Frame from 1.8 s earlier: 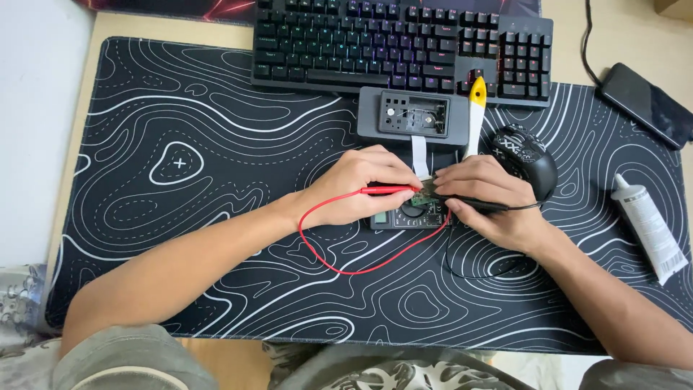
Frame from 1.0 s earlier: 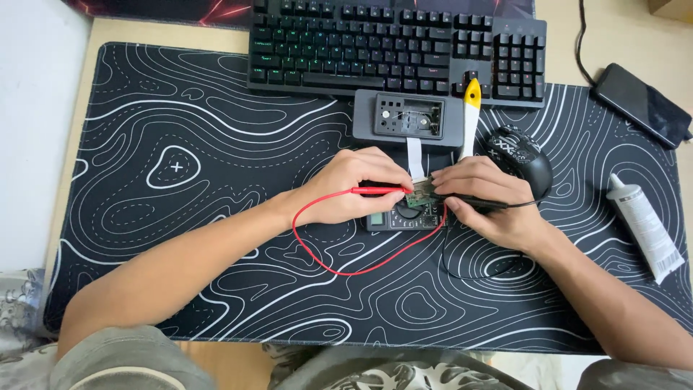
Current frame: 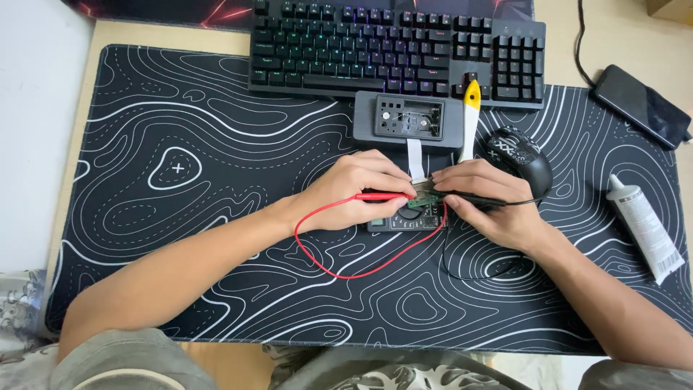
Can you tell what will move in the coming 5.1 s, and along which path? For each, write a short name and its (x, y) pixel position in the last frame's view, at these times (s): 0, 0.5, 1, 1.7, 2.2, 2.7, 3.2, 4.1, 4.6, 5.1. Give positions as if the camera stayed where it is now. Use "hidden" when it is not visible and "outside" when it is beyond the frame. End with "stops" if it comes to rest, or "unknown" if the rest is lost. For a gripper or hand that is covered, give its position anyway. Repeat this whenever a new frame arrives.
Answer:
black multimeter probe: (474, 198) (471, 201) (470, 201) (473, 198) (473, 199) (468, 206) stops

